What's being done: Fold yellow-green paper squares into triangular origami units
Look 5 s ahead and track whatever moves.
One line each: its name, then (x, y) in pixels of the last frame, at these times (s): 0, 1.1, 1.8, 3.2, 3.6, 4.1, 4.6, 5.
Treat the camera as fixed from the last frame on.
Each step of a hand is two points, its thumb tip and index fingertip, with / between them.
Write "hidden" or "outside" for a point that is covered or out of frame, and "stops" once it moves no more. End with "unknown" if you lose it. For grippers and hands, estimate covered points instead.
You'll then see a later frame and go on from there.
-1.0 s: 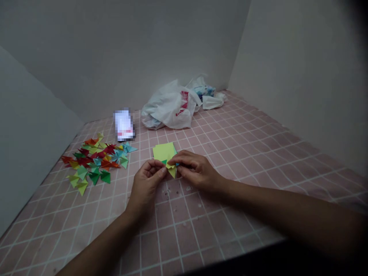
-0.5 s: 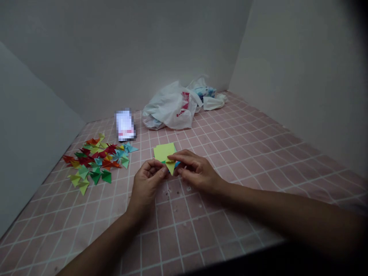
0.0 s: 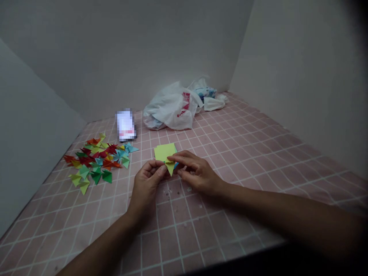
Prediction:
left hand: (167, 166)/(164, 165) (170, 168)/(166, 168) (172, 170)/(171, 166) (171, 172)/(178, 166) (173, 173)/(176, 167) (171, 169)/(172, 165) (171, 168)/(172, 168) (170, 167)/(170, 169)

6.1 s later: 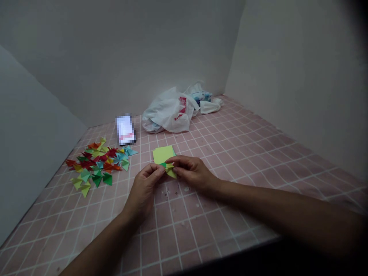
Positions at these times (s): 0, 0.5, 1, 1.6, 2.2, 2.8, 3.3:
folded yellow-green origami unit: (170, 169) (140, 165) (128, 171) (126, 173) stops
left hand: (167, 167)/(165, 171) (140, 165)/(137, 168) (124, 177)/(124, 171) (120, 178)/(125, 176) (147, 164)/(150, 160) (164, 170)/(168, 163) (164, 171)/(168, 169)
right hand: (173, 170)/(165, 164) (174, 164)/(170, 157) (175, 161)/(171, 156) (175, 161)/(171, 158) (175, 169)/(167, 162) (175, 164)/(170, 164) (177, 164)/(174, 168)

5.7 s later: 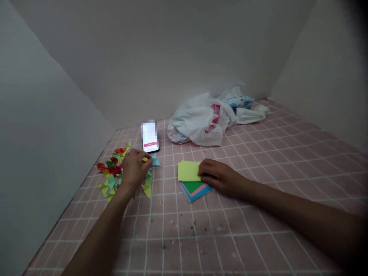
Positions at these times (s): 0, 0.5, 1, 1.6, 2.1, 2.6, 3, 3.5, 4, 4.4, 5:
yellow-green paper square: (189, 171) (189, 171) (189, 171) (192, 173) (191, 171) (192, 170) (192, 176) (194, 175) (197, 179) (196, 177) (195, 176)
left hand: (150, 159)/(151, 158) (149, 153)/(150, 151) (186, 178)/(188, 179) (188, 183)/(188, 182) (186, 177)/(187, 181) (187, 176)/(188, 175) (178, 169)/(179, 170) (190, 174)/(184, 180) (193, 177)/(190, 181) (192, 176)/(189, 175) (189, 175)/(186, 171)
right hand: (201, 177)/(201, 180) (200, 179)/(197, 178) (199, 179)/(197, 180) (200, 183)/(199, 185) (199, 182)/(198, 181) (204, 170)/(202, 173) (201, 176)/(203, 172) (203, 171)/(208, 178) (201, 174)/(207, 180) (200, 176)/(202, 175) (203, 175)/(201, 170)

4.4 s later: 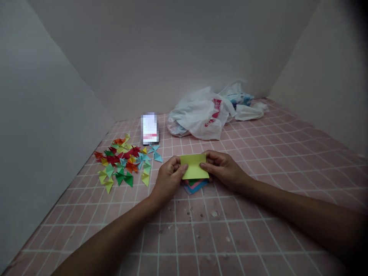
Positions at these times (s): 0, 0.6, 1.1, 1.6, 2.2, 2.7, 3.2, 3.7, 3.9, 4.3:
left hand: (190, 164)/(188, 165) (187, 163)/(184, 160) (184, 166)/(184, 164) (189, 165)/(186, 164) (191, 164)/(185, 168) (190, 164)/(187, 163) (193, 167)/(188, 169) (192, 167)/(190, 171) stops
right hand: (199, 165)/(200, 165) (201, 164)/(199, 160) (206, 167)/(202, 165) (202, 164)/(199, 159) (201, 160)/(209, 168) (201, 166)/(202, 171) (200, 165)/(204, 167) (201, 167)/(205, 171) stops

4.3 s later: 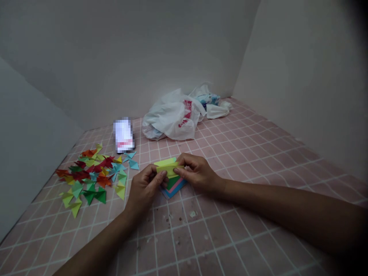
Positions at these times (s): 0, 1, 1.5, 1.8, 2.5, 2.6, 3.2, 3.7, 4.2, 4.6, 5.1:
yellow-green paper square: (167, 167) (166, 167) (166, 167) (166, 166) (166, 166) (166, 166) (164, 173) stops
right hand: (175, 170)/(181, 173) (173, 169)/(175, 166) (173, 170)/(176, 170) (173, 171)/(177, 170) (172, 169)/(179, 171) (172, 168)/(179, 171) (171, 173)/(180, 176) stops

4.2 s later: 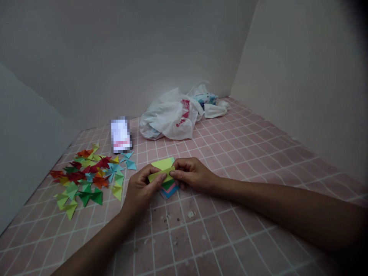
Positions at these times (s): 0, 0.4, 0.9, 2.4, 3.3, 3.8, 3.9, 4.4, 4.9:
yellow-green paper square: (162, 175) (162, 176) (163, 174) (167, 165) (162, 172) (161, 170) (161, 168) (161, 167) (161, 165)
left hand: (165, 174)/(161, 180) (165, 174)/(162, 180) (165, 172)/(160, 176) (159, 168)/(159, 171) (162, 167)/(160, 172) (159, 166)/(156, 170) (160, 165)/(157, 171) (156, 165)/(153, 171) (156, 164)/(153, 171)
right hand: (168, 174)/(175, 178) (168, 174)/(175, 178) (169, 171)/(176, 176) (175, 158)/(177, 167) (172, 166)/(173, 175) (167, 173)/(173, 184) (168, 172)/(174, 184) (165, 175)/(173, 185) (166, 171)/(175, 182)

